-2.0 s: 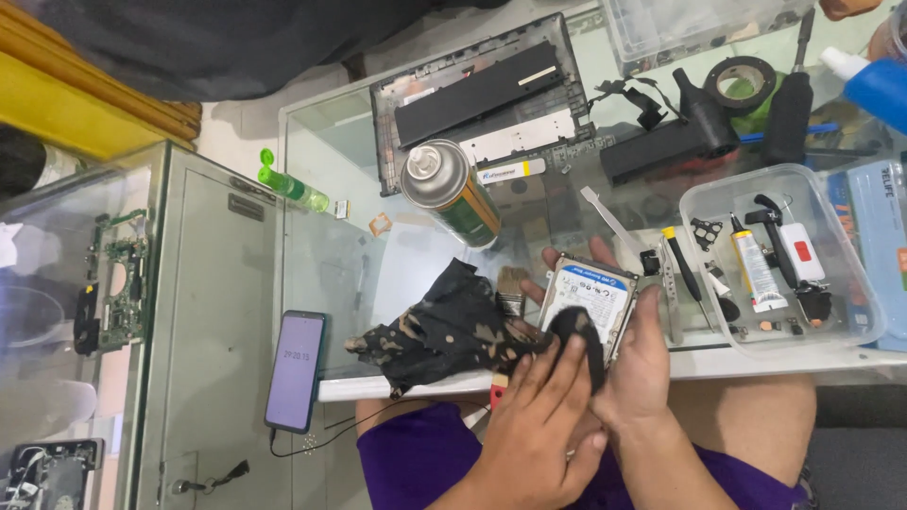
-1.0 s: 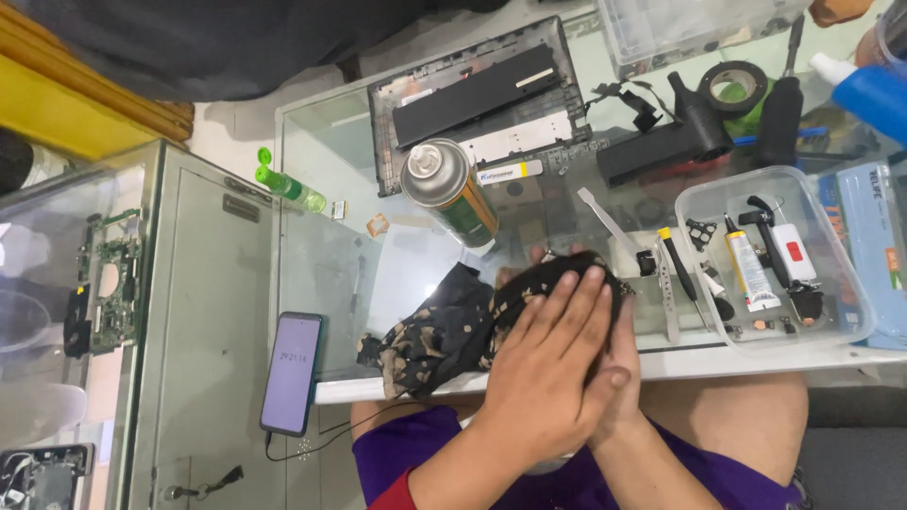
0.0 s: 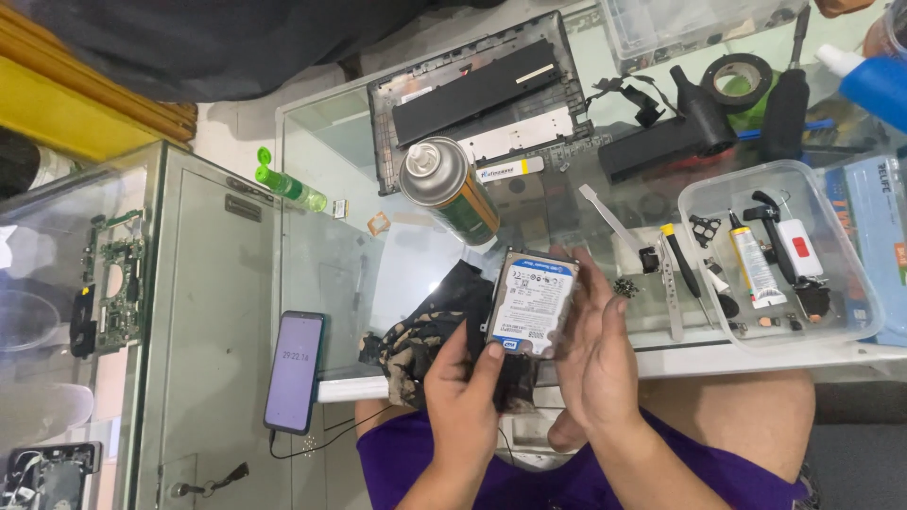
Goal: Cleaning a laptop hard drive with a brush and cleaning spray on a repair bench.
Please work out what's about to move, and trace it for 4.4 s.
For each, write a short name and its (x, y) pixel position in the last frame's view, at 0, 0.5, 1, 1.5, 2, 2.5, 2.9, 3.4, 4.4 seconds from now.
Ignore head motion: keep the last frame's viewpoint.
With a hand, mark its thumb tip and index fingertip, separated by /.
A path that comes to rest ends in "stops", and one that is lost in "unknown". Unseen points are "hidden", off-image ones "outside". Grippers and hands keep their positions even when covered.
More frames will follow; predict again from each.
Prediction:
laptop hard drive: (531, 305) (590, 313) (581, 307) (583, 303) (614, 305) (627, 298) (622, 297) (558, 330) (550, 330)
black camouflage cloth: (432, 337) (451, 336) (439, 337) (446, 339) (401, 296) (408, 280) stops
aerosol spray can: (448, 191) (448, 191) (448, 191) (448, 191) (448, 191) (448, 191) (442, 204) (480, 425) (473, 418)
left hand: (497, 343)/(492, 309) (547, 422)/(558, 381) (593, 367)/(550, 293) (584, 379)/(584, 321) (285, 241)/(289, 222) (487, 199)/(410, 137) (469, 205)/(382, 142) (502, 425)/(499, 335) (492, 445)/(492, 353)
right hand: (622, 299)/(577, 252) (667, 280)/(579, 238) (635, 293)/(555, 251) (643, 289)/(571, 243) (698, 289)/(623, 230) (710, 276)/(657, 219) (695, 272)/(635, 224) (605, 286)/(546, 260) (595, 278)/(532, 260)

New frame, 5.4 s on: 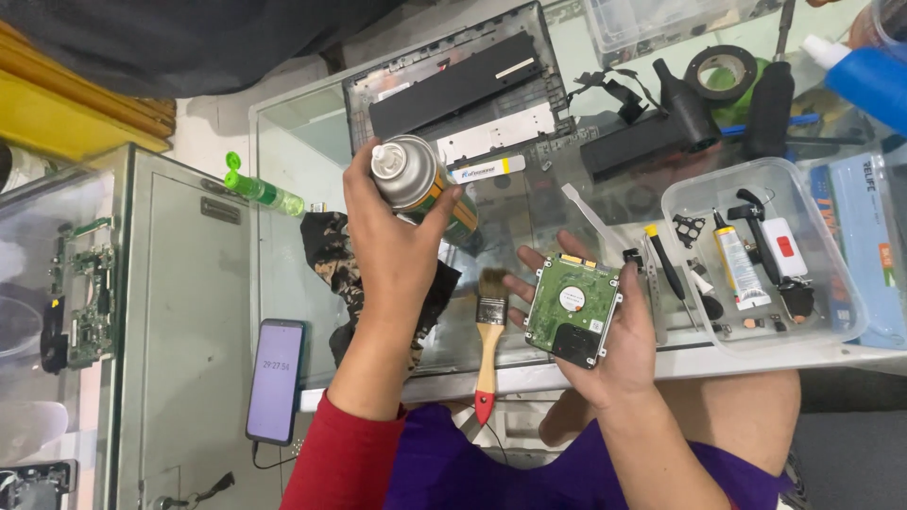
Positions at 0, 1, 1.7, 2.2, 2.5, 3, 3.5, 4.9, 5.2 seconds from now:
laptop hard drive: (571, 309) (589, 304) (579, 304) (564, 313) (548, 328) (545, 334) (546, 334) (544, 345) (545, 342)
paintbrush with red-tipped wooden handle: (489, 341) (444, 364) (532, 403) (532, 407) (519, 409) (492, 367) (478, 394) (484, 395) (447, 379)
left hand: (454, 187)/(373, 142) (434, 405)/(447, 350) (548, 409)/(559, 401) (554, 401)/(565, 408) (534, 404)/(510, 435) (512, 354)/(530, 350) (496, 379)/(504, 401) (507, 384)/(525, 374) (466, 353)/(491, 359)
right hand: (628, 262)/(562, 239) (660, 271)/(596, 227) (648, 273)/(584, 236) (628, 275)/(558, 242) (602, 275)/(517, 265) (575, 283)/(502, 276) (588, 275)/(508, 271) (585, 334)/(505, 280) (592, 346)/(519, 279)

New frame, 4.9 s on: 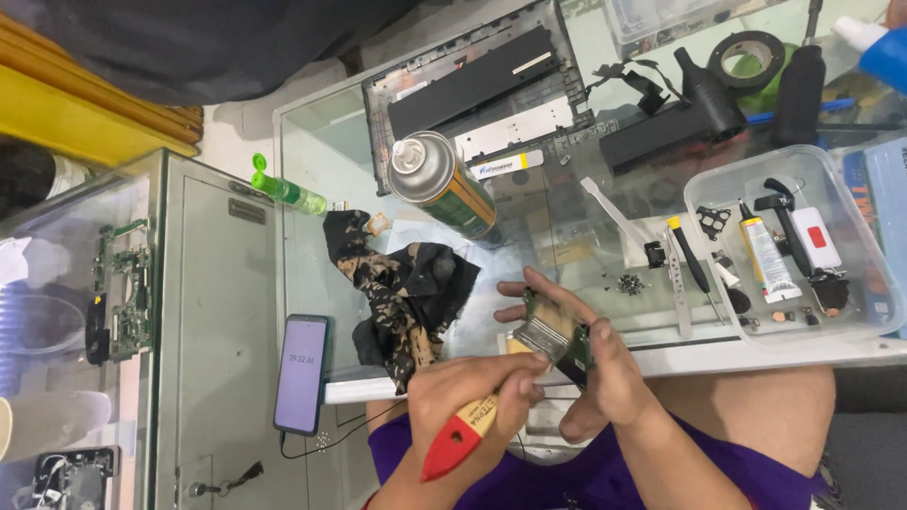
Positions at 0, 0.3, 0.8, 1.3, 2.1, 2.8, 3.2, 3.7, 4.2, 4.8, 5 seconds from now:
laptop hard drive: (563, 337) (564, 335) (567, 340) (556, 348) (533, 352) (536, 350) (539, 352) (577, 335) (576, 320) stops
paintbrush with red-tipped wooden handle: (503, 385) (466, 370) (455, 352) (458, 408) (453, 342) (459, 373) (463, 376) (414, 331) (580, 428) (538, 456) (504, 427)
left hand: (525, 374)/(543, 365) (485, 344)/(510, 350) (467, 332)/(493, 336) (471, 383)/(502, 409) (469, 317)/(484, 340) (486, 356)/(493, 389) (490, 358)/(506, 386) (411, 324)/(394, 287) (594, 455)/(601, 415) (555, 449)/(585, 431) (516, 417)/(548, 393)
right hand: (605, 326)/(523, 273) (612, 338)/(538, 272) (606, 362)/(534, 287) (543, 373)/(516, 297) (504, 377)/(503, 301) (515, 381)/(507, 298) (514, 378)/(511, 295) (605, 367)/(543, 277) (643, 264)/(545, 247) (638, 257)/(544, 250) (628, 262)/(541, 253)

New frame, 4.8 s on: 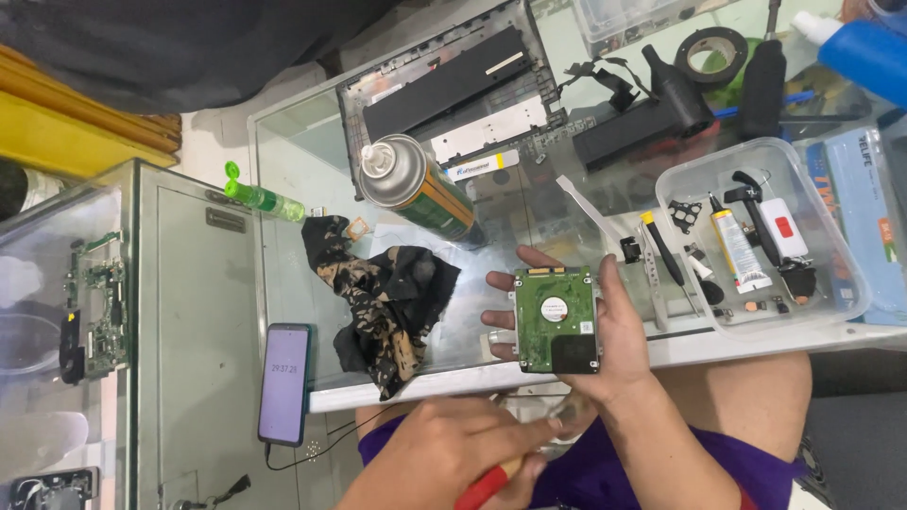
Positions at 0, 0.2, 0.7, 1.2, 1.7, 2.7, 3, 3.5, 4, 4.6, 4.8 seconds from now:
laptop hard drive: (557, 320) (555, 324) (557, 319) (554, 315) (550, 320) (558, 321) (553, 319) (548, 333) (537, 340) (523, 357) (522, 354)
paintbrush with red-tipped wooden handle: (517, 458) (483, 431) (461, 404) (453, 348) (465, 415) (469, 427) (457, 419) (467, 378) (498, 392) (462, 390) (496, 443)
left hand: (534, 450)/(562, 431) (495, 420)/(525, 394) (468, 389)/(487, 386) (462, 330)/(477, 330) (488, 390)/(475, 420) (487, 412)/(499, 362) (472, 404)/(488, 385) (465, 353)/(489, 351) (519, 416)/(519, 377) (483, 398)/(482, 372) (514, 453)/(520, 429)
right hand: (610, 255)/(519, 251) (600, 260)/(517, 255) (592, 264)/(524, 255) (589, 263)/(523, 256) (583, 268)/(514, 270) (635, 278)/(550, 236) (624, 271)/(534, 242) (602, 275)/(507, 265) (573, 272)/(489, 276) (555, 286)/(473, 297) (559, 287)/(478, 293)

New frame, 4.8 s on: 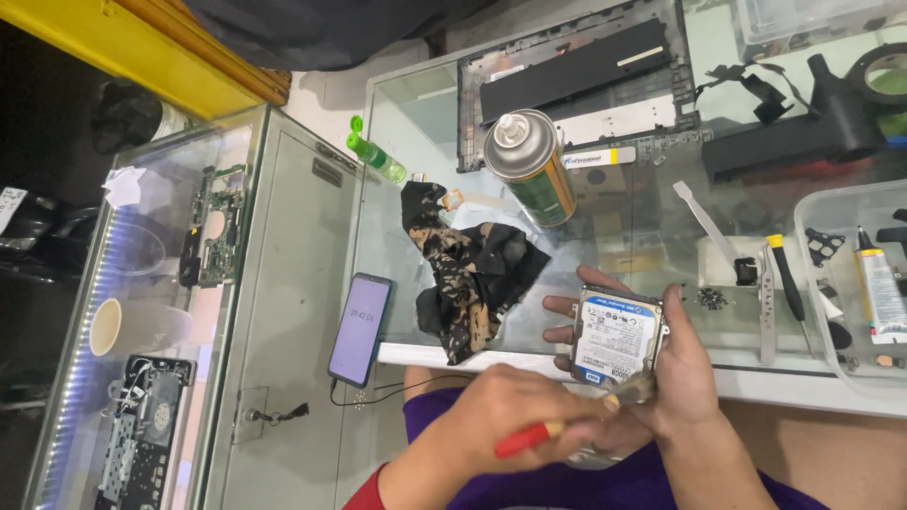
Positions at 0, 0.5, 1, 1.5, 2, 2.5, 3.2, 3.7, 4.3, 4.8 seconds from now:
laptop hard drive: (616, 341) (633, 327) (635, 328) (653, 330) (699, 335) (737, 334) (721, 361) (754, 324) (706, 303) (707, 309)
paintbrush with red-tipped wooden handle: (581, 417) (623, 414) (621, 394) (630, 432) (612, 357) (674, 392) (607, 360) (545, 345) (568, 334) (568, 334)
left hand: (598, 431)/(611, 409) (638, 412)/(641, 409) (641, 377)/(632, 393) (646, 415)/(597, 446) (619, 351)/(631, 339) (649, 369)/(680, 404) (617, 340)/(633, 353) (564, 379)/(561, 335) (443, 225)/(425, 193) (393, 170)/(373, 156)
right hand: (674, 282)/(580, 273) (662, 293)/(625, 252) (666, 297)/(625, 254) (685, 294)/(638, 250) (804, 302)/(677, 250) (797, 378)/(742, 283) (675, 446)/(713, 297) (890, 368)/(765, 247) (828, 311)/(710, 223) (835, 302)/(718, 226)

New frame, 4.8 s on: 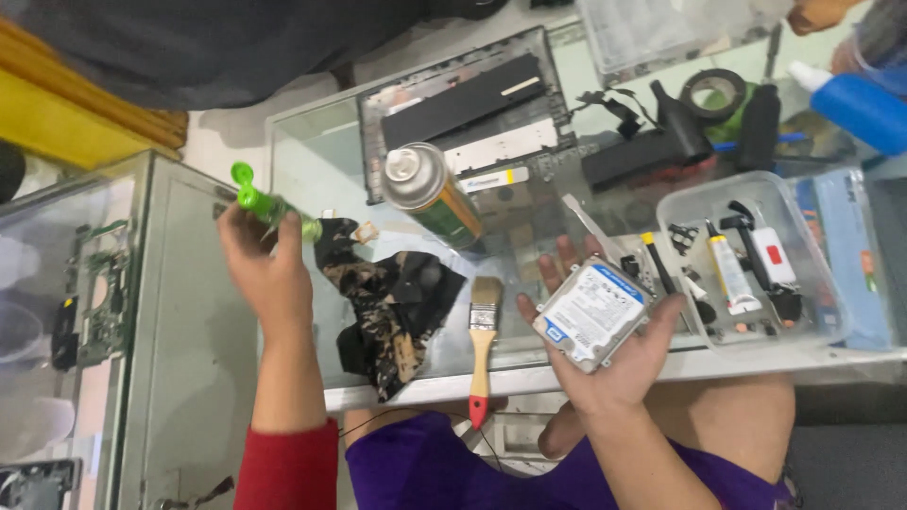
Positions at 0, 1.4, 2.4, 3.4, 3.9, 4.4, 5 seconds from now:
laptop hard drive: (592, 313) (569, 319) (590, 315) (583, 314) (586, 310) (541, 340) (539, 341)
paintbrush with red-tipped wooden handle: (482, 347) (482, 347) (482, 347) (485, 330) (492, 364) (482, 328) (505, 375)
small green flip-cap bottle: (275, 211) (515, 309) (262, 253) (298, 240) stops
left hand: (286, 215)/(262, 204) (504, 310)/(521, 301) (284, 254)/(255, 247) (508, 380)/(471, 343) (457, 408)/(497, 363) (493, 327)/(507, 322) (518, 380)/(524, 381)
right hand: (685, 292)/(589, 237) (648, 295)/(556, 248) (672, 299)/(582, 244) (666, 292)/(571, 240) (667, 287)/(577, 238) (612, 284)/(514, 266) (594, 281)/(499, 288)

